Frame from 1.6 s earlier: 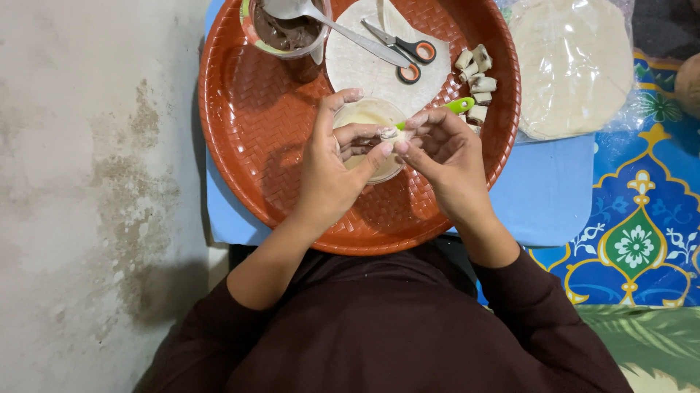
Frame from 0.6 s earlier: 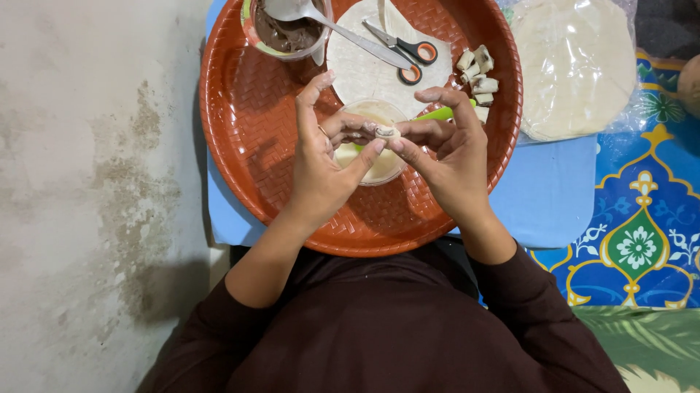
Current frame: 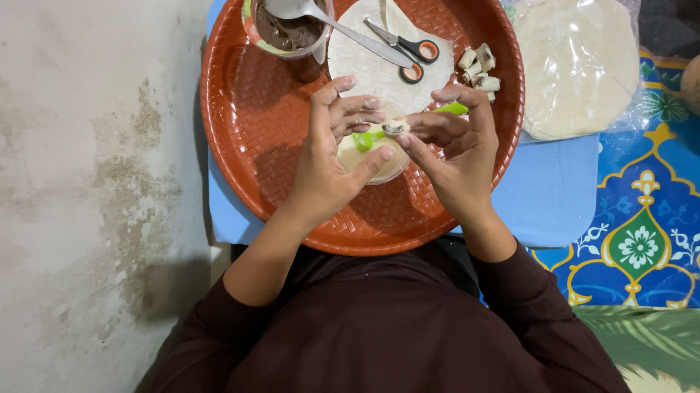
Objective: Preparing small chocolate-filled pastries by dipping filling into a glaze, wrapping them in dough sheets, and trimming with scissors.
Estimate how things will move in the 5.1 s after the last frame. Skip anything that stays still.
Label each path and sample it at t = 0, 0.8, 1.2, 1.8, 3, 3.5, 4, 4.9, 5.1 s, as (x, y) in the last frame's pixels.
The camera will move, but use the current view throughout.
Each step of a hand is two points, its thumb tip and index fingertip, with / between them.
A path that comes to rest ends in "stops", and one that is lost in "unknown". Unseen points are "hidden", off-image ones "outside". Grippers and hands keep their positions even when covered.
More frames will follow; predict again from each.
small rolled pastry: (395, 128) (357, 119) (333, 104) (291, 80) (282, 31) (274, 31) (294, 77) (571, 58) (505, 86)
metal spoon: (336, 25) (336, 25) (336, 25) (324, 13) (343, 37) (361, 24) (325, 14) (347, 32) (347, 32)
left hand: (392, 153)/(350, 80) (353, 128)/(353, 112) (336, 116)/(333, 94) (297, 94)/(290, 67) (284, 43)/(271, 17) (281, 42)/(265, 20) (287, 95)/(300, 72) (352, 117)/(337, 87) (334, 114)/(320, 90)
right hand: (401, 142)/(440, 99) (475, 106)/(525, 99) (377, 60)/(384, 20) (376, 50)/(350, 22) (369, 74)/(349, 56) (382, 57)/(364, 31) (355, 58)/(341, 14) (563, 66)/(587, 48) (503, 96)/(508, 81)

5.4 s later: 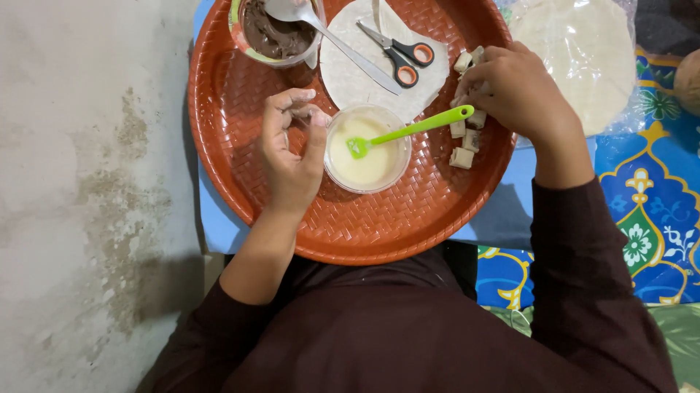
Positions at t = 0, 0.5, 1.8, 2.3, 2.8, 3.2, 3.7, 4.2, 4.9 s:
small rolled pastry: (475, 92) (457, 103) stops
left hand: (322, 118)/(311, 95) (319, 115)/(307, 94) (330, 165)/(331, 170) (341, 170)/(346, 195) (369, 165)/(389, 152) (379, 168)/(392, 156) (373, 168)/(380, 177) (381, 175)/(383, 176) (371, 184)/(380, 179)
right hand: (472, 102)/(469, 92) (485, 76)/(491, 60) (414, 156)/(410, 162) (354, 161)/(350, 134) (372, 163)/(383, 141) (388, 152)/(378, 148) (372, 175)/(379, 171) (389, 164)/(393, 164) (376, 168)/(379, 163)

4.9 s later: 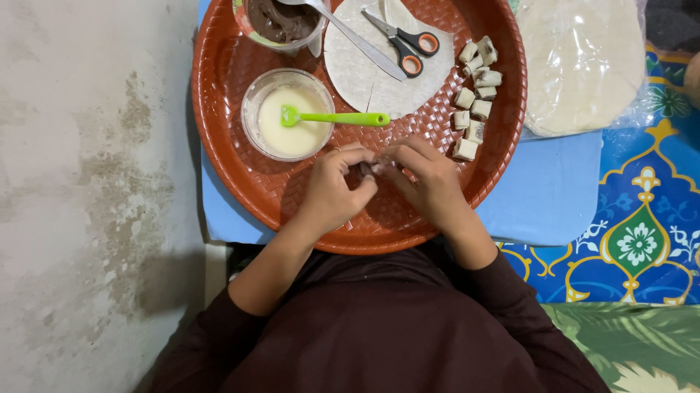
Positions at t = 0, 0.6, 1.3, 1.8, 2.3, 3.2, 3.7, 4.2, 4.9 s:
clear plastic cup of glaze: (288, 115) (288, 115) (288, 115) (288, 115) (288, 115) (288, 115) (288, 115) (283, 111) (253, 102)
small green spatula: (335, 118) (335, 118) (335, 118) (335, 118) (335, 118) (335, 118) (335, 118) (325, 127) (296, 118)
left hand: (374, 181)/(383, 175) (366, 173)/(383, 159) (371, 175)/(397, 148) (377, 178)/(407, 148) (371, 187)/(405, 153) (380, 165)/(385, 147) (376, 160)/(381, 146) (370, 159)/(362, 147) (337, 145)/(327, 123)
right hand: (380, 164)/(383, 159) (386, 160)/(397, 163) (401, 150)/(409, 142) (405, 150)/(414, 142) (401, 151)/(408, 150) (378, 177)/(391, 167) (374, 175)/(387, 171) (391, 156)/(390, 173) (407, 68)/(408, 62)

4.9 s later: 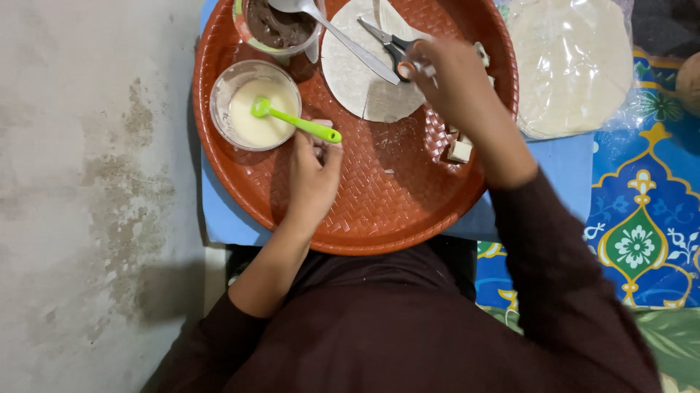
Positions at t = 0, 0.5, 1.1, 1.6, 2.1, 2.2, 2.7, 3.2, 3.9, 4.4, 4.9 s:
black and orange scissors: (395, 45) (403, 42) (468, 7) (476, 44) (445, 97) (437, 100) (459, 110) (455, 175) (428, 186) (415, 206) (410, 203)
round dough sheet: (377, 62) (374, 58) (381, 56) (379, 59) (367, 137) (360, 145) (352, 153) (355, 153) (369, 110) stops
left hand: (337, 147)/(327, 126) (409, 138)/(396, 92) (387, 116)/(395, 107) (391, 121)/(393, 106) (359, 194)/(365, 178) (348, 202)/(356, 183) (371, 171)/(385, 123) (366, 206)/(372, 181) (373, 173)/(382, 148) (365, 167)/(371, 167) (369, 165)/(371, 163)
right hand: (406, 72)/(406, 66) (418, 62)/(421, 39) (472, 22)/(461, 6) (478, 72)/(465, 55) (425, 117)/(429, 106) (420, 115)/(422, 109) (444, 126)/(442, 117) (448, 195)/(446, 185) (431, 193)/(418, 202) (418, 198)/(412, 226) (409, 196)/(407, 221)

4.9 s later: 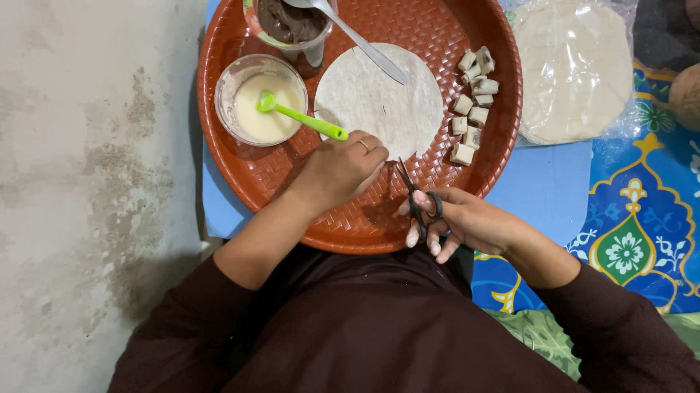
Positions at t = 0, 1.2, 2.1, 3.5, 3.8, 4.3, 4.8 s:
black and orange scissors: (416, 199) (408, 190) (409, 177) (404, 163) (403, 161) (404, 155) (402, 145)
left hand: (374, 159)/(376, 157) (373, 157)/(377, 159) (378, 159)/(382, 143) stops
right hand: (413, 191)/(409, 217) (408, 185)/(401, 209) (405, 184)/(401, 195) (401, 170)/(399, 183) (402, 160)/(397, 181) (400, 159)/(399, 175) (398, 143)/(395, 166)

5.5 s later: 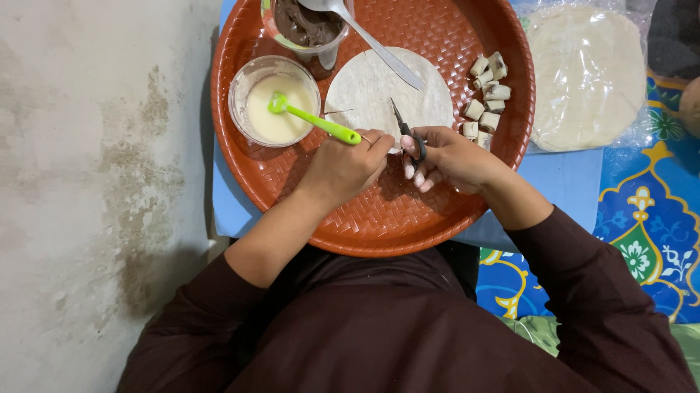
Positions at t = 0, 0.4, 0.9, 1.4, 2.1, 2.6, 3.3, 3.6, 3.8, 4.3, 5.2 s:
black and orange scissors: (406, 132) (402, 124) (403, 123) (400, 117) (397, 102) (394, 96) (394, 90) (394, 85) (394, 82) (393, 82) (433, 96)
round dough sheet: (389, 105) (388, 104) (389, 104) (388, 104) (389, 105) (387, 103) (389, 104) (390, 104) (390, 104) (389, 104) (381, 124)
left hand: (378, 146)/(387, 145) (379, 145)/(388, 142) (379, 141)/(386, 137) (379, 141)/(386, 138) (378, 143)/(385, 139) (378, 144)/(387, 139) (378, 144)/(388, 141) (379, 145)/(388, 142) (380, 149)/(386, 133) (379, 150)/(386, 133) (378, 178)/(386, 173)
right hand: (403, 139)/(405, 156) (401, 126)/(404, 149) (404, 123)/(400, 147) (396, 123)/(402, 143) (392, 105)/(401, 128) (389, 103)/(399, 121) (389, 98)/(402, 115) (386, 89)/(402, 112) (387, 87)/(394, 107) (387, 88)/(396, 103) (432, 99)/(422, 118)

